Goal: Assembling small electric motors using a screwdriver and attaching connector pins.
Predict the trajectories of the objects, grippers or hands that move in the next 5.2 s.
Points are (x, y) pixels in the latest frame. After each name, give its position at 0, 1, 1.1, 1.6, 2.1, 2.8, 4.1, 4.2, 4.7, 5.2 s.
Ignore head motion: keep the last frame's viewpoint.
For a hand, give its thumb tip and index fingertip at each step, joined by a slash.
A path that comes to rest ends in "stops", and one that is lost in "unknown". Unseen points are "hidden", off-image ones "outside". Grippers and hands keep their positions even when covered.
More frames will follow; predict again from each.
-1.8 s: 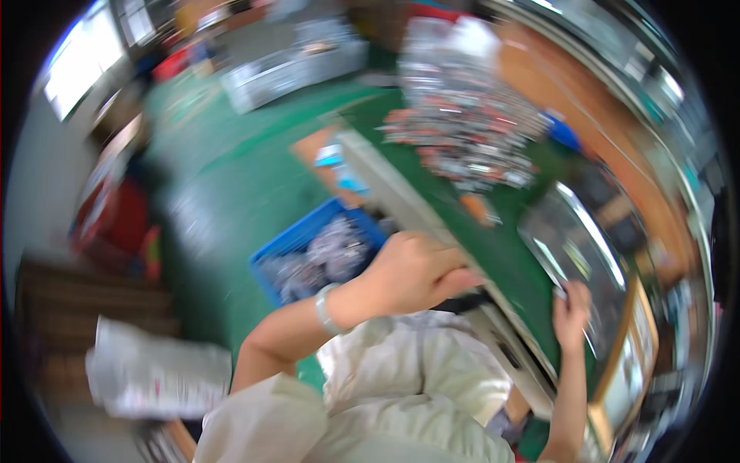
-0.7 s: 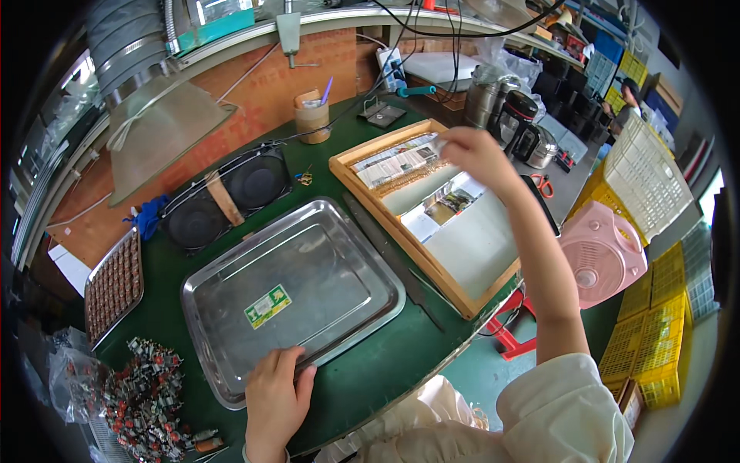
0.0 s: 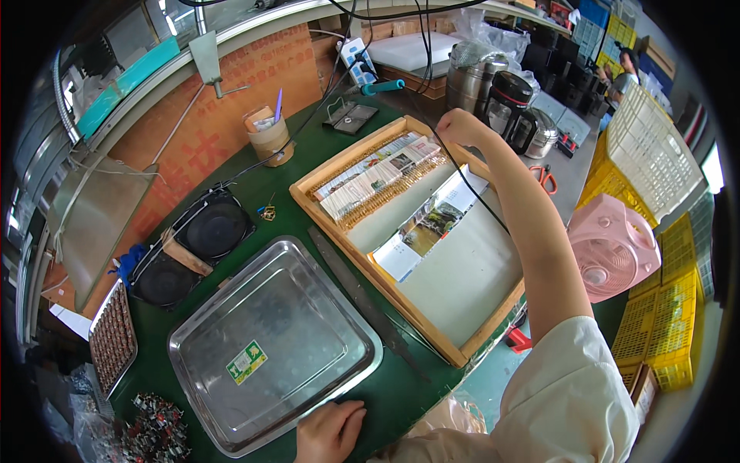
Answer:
bunch of gold connector pins: hidden (425, 167) (425, 167) (426, 167) (435, 161) (464, 142) (307, 425) (299, 442) (275, 454) (273, 454)
left hand: (362, 412)/(360, 406) (374, 414)/(372, 402) (372, 414)/(371, 402) (370, 418)/(372, 406) (341, 409)/(340, 402) (329, 411)/(319, 393) outside outside outside outside
right hand: (437, 135)/(443, 132) (411, 152)/(428, 140) (412, 157)/(427, 142) (420, 156)/(427, 144) (429, 148)/(437, 150) (454, 124)/(460, 128) (280, 402)/(300, 397) (273, 421)/(292, 416) (252, 437)/(267, 434) (358, 297)/(355, 296)

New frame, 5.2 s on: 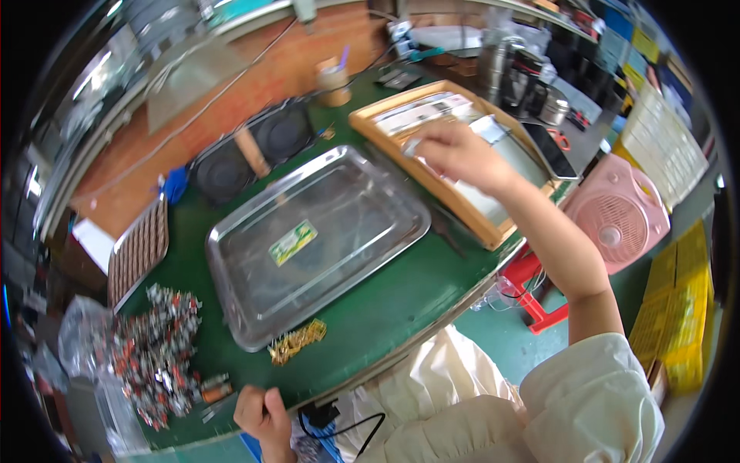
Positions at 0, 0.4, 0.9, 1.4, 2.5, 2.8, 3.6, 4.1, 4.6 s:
square gold connector pin: hidden hidden hidden hidden (380, 186) (348, 311) (330, 316) stops
left hand: (272, 386)/(270, 404) (239, 380)/(252, 402) (249, 377)/(259, 392) (250, 374)/(259, 391) (239, 393)/(231, 382) unknown
right hand: (419, 149)/(415, 157) (505, 96)/(506, 99) (476, 115)/(470, 114) (475, 108)/(473, 107) (388, 165)/(386, 167) (341, 296)/(350, 293) (312, 287)/(340, 279) (329, 287)/(341, 282) (318, 291)/(330, 287)

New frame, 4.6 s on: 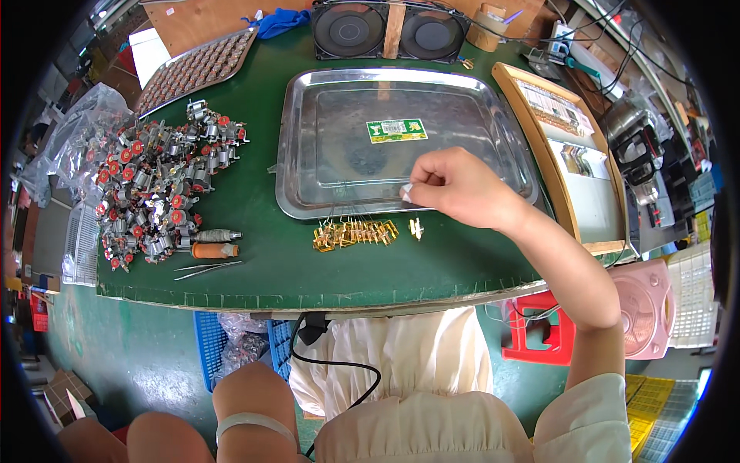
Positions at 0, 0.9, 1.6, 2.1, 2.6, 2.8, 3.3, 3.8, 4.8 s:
bunch of gold connector pins: hidden hidden (563, 130) (563, 130) (563, 130) (561, 129) (566, 130) (582, 135) (469, 238)
right hand: (410, 191)/(422, 195) (600, 128)/(596, 132) (580, 117)/(579, 113) (561, 106)/(572, 114) (554, 109)/(564, 114) (558, 113)/(565, 116) (563, 115)/(574, 119) (576, 122)/(585, 124) (458, 198)/(470, 209)

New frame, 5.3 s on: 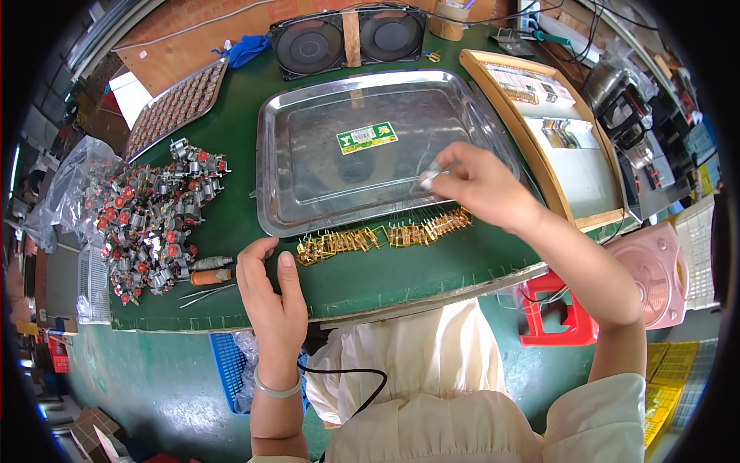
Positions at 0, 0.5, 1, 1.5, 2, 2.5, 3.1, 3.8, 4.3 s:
orange-handled screwdriver: (209, 277) (209, 277) (209, 277) (204, 279) (292, 315) (518, 234) (533, 212) (361, 283) (233, 256)
gray tape-wrapped tool: (212, 263) (212, 263) (212, 263) (234, 273) (264, 286) (506, 211) (514, 209) (526, 218) (526, 218)
metal tweezers: (206, 294) (206, 294) (206, 294) (192, 288) (251, 289) (496, 209) (501, 209) (515, 225) (515, 225)
cluster of small motors: hidden hidden (149, 286) (153, 286) (173, 270) (181, 275) (213, 280) (222, 304) (231, 301)
left hand: (285, 256)/(275, 244) (280, 248)/(271, 233) (230, 317)/(218, 304) (172, 304)/(153, 281) (188, 283)/(159, 263) (203, 299)/(194, 296) (228, 297)/(205, 267) (238, 324)/(217, 296) (227, 305)/(207, 292)
right hand: (431, 180)/(443, 181) (498, 194)/(489, 183) (487, 211)/(474, 187) (213, 289)/(197, 252) (320, 306)/(271, 280) (526, 237)/(515, 208) (532, 217)/(530, 196) (332, 285)/(306, 268) (235, 284)/(240, 266)

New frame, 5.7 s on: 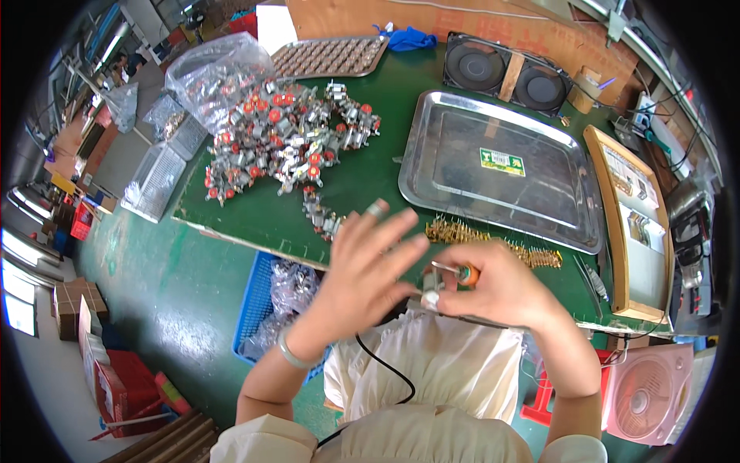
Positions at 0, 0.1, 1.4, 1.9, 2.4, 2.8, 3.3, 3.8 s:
orange-handled screwdriver: (466, 275) (481, 289) (539, 319) (532, 324) (553, 313) (605, 298) (599, 294) (608, 304)
small silver motor: (430, 284) (446, 306) (516, 294) (521, 289) (528, 293) (518, 276) (527, 278) (535, 271)
left hand: (413, 285)/(425, 247) (441, 325)/(457, 288) (509, 302)/(517, 280) (507, 296)/(520, 278) (510, 290)/(530, 272) (513, 274)/(512, 262) (521, 272)/(520, 267) (527, 269)/(527, 265)
right hand: (439, 304)/(440, 278) (445, 320)/(447, 303) (531, 313)/(540, 291) (530, 315)/(539, 292) (536, 308)/(542, 295) (598, 292)/(603, 278) (600, 296)/(607, 274) (599, 299)/(612, 275)

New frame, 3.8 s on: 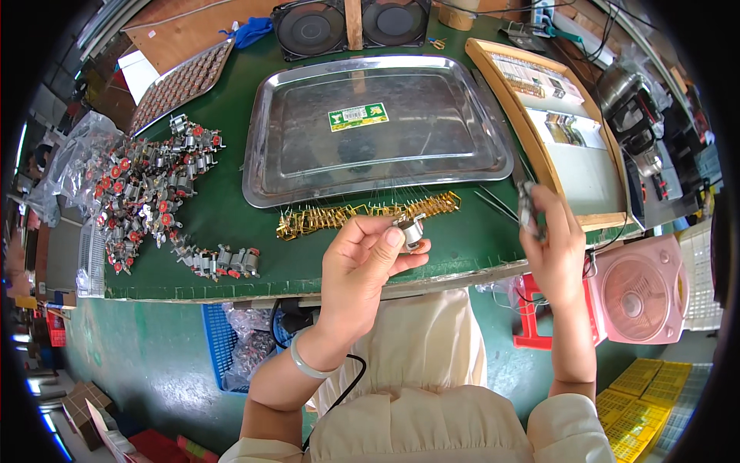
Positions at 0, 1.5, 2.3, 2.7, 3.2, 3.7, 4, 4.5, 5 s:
orange-handled screwdriver: (540, 231) (523, 250) (485, 231) (489, 232) (489, 224) (461, 232) (460, 235) (469, 234) (417, 281)
gray tape-wrapped tool: (527, 211) (481, 224) hidden hidden hidden (518, 210) stops
small silver motor: (410, 230) (390, 224) (347, 228) (361, 228) (424, 240) (399, 246) (398, 248) (405, 246) (346, 228)
square gold connector pin: hidden hidden hidden (464, 208) (442, 238) (412, 246) (411, 248) (413, 245) (354, 241)
left hand: (397, 233)/(400, 225) (372, 234)/(375, 220) (329, 231)/(333, 222) (343, 231)/(345, 221) (411, 241)/(413, 224) (390, 243)/(391, 228) (388, 245)/(388, 229) (392, 247)/(393, 232) (331, 239)/(330, 200)
right hand: (527, 227)/(532, 196) (495, 243)/(504, 232) (480, 216)/(455, 190) (484, 220)/(463, 182) (459, 245)/(449, 187) (423, 253)/(422, 194) (422, 255)/(423, 191) (425, 256)/(430, 187) (426, 294)/(413, 260)

